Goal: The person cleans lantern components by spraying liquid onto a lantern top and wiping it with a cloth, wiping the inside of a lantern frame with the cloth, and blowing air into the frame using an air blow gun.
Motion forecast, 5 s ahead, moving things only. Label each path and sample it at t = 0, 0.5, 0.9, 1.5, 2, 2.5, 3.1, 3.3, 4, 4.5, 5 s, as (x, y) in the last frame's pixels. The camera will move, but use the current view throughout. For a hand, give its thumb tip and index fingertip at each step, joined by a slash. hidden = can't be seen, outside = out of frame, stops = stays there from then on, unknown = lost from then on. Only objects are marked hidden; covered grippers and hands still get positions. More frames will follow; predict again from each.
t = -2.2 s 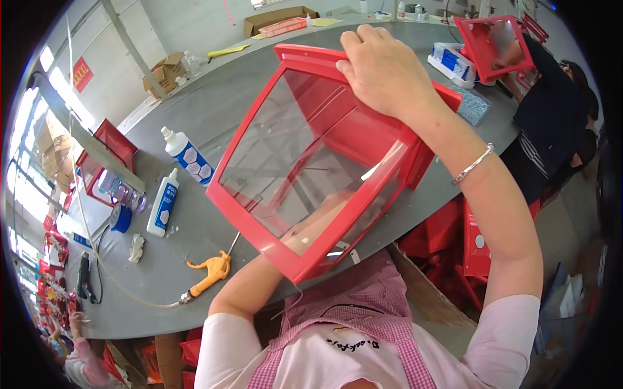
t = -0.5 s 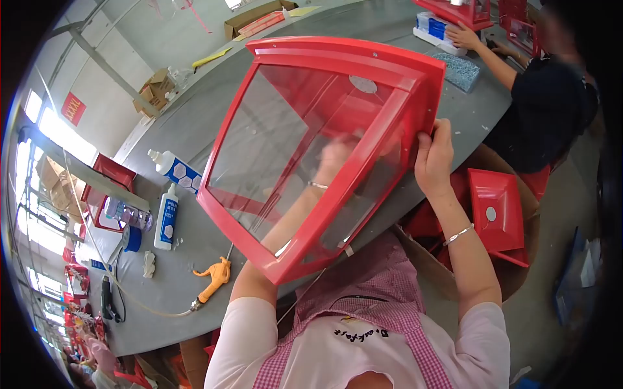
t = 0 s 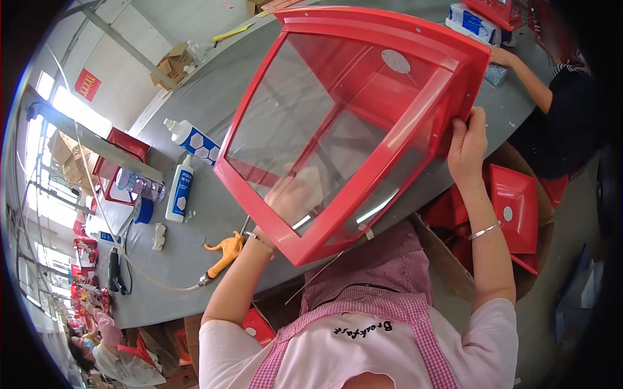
red lantern frame with clear panels: (349, 126) (351, 128) (349, 127) (353, 125) (352, 126) (348, 126) (340, 118) (319, 123) (302, 111) (338, 114) (340, 116)
crumpled beige wiping cloth: (310, 185) (338, 130) (349, 118) hidden hidden (377, 132) hidden hidden hidden (349, 107) hidden
left hand: (312, 205)/(317, 195) (357, 148)/(353, 142) (361, 135)/(367, 132) (351, 198)/(358, 195) (341, 195)/(346, 189) (383, 146)/(382, 145) (349, 236)/(353, 226) (347, 235)/(353, 218) (287, 180)/(288, 167) (349, 115)/(351, 105) (339, 212)/(346, 201)
right hand: (458, 114)/(460, 110) (459, 114)/(462, 110) (455, 115)/(461, 111) (457, 115)/(460, 110) (454, 115)/(460, 110) (457, 116)/(460, 109) outside (320, 11)/outside (400, 36)/(418, 39) (449, 91)/(451, 84) (450, 92)/(451, 86)

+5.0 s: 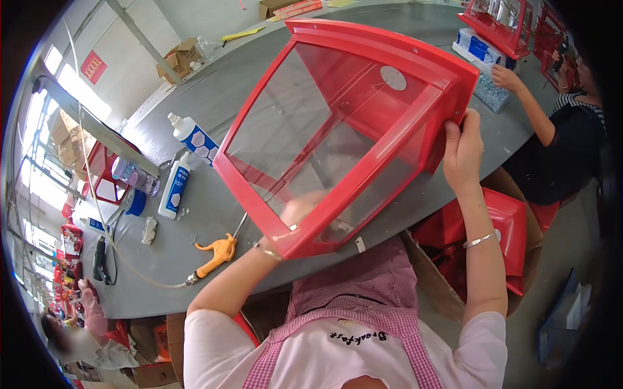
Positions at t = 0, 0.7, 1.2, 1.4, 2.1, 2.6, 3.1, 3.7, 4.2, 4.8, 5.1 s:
red lantern frame with clear panels: (346, 131) (349, 133) (354, 133) (356, 133) (349, 134) (345, 132) (330, 131) (335, 135) (340, 139) (349, 144) (343, 144)
crumpled beige wiping cloth: hidden hidden hidden (349, 224) (393, 187) (368, 205) (401, 93) (326, 174) (345, 135) (380, 191) (306, 193)
left hand: (335, 224)/(343, 213) (380, 166)/(378, 157) (346, 189)/(355, 183) (344, 219)/(364, 212) (391, 182)/(398, 173) (363, 216)/(374, 204) (403, 122)/(415, 97) (330, 194)/(331, 186) (342, 148)/(348, 139) (374, 194)/(377, 193) (365, 200)/(370, 197)

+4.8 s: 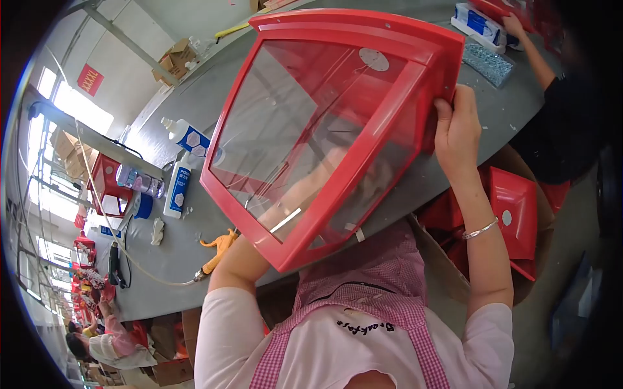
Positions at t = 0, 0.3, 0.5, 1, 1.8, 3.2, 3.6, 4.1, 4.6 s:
red lantern frame with clear panels: (331, 131) (324, 132) (314, 133) (292, 131) (308, 123) (308, 119) (310, 116) (308, 120) (315, 114)
crumpled beige wiping cloth: (375, 177) (303, 182) (261, 186) (192, 193) (198, 200) stops
orange air blow gun: (218, 250) (218, 250) (218, 250) (218, 250) (220, 249) (255, 193) (226, 201) (257, 244) (236, 214)
left hand: (368, 181)/(371, 179) (359, 187)/(365, 184) (313, 230)/(318, 225) (186, 203)/(183, 192) (209, 270)/(206, 247) (241, 203)/(232, 196) (218, 218)/(210, 216) (245, 258)/(237, 252) (232, 224)/(224, 219)
right hand: (437, 96)/(446, 91) (441, 96)/(444, 88) (441, 97)/(444, 88) outside (333, 4)/outside (341, 1)/outside outside (339, 0)/outside outside

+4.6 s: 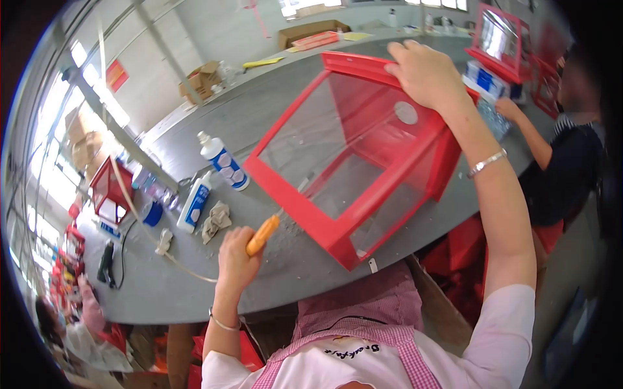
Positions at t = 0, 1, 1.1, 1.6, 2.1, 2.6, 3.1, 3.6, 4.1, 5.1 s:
red lantern frame with clear panels: (358, 156) (358, 157) (359, 156) (359, 155) (369, 151) (366, 142) (298, 75) (255, 90) stops
orange air blow gun: (262, 235) (245, 225) (247, 224) (233, 269) (222, 280) stops
left hand: (260, 244)/(253, 237) (246, 237)/(241, 227) (250, 232)/(243, 221) (235, 281)/(224, 263) (258, 277)/(256, 247) (323, 198)/(343, 153) (284, 70)/(286, 57) (289, 93)/(292, 98) (300, 178)/(309, 161) (175, 386)/(174, 387)
right hand: (391, 64)/(400, 56) (390, 67)/(399, 59) (390, 66)/(400, 58) (387, 67)/(398, 60) (439, 85)/(441, 81) (429, 203)/(431, 199) (424, 205)/(426, 202) (423, 204)/(425, 201) (424, 204)/(427, 202) (420, 207)/(422, 205)

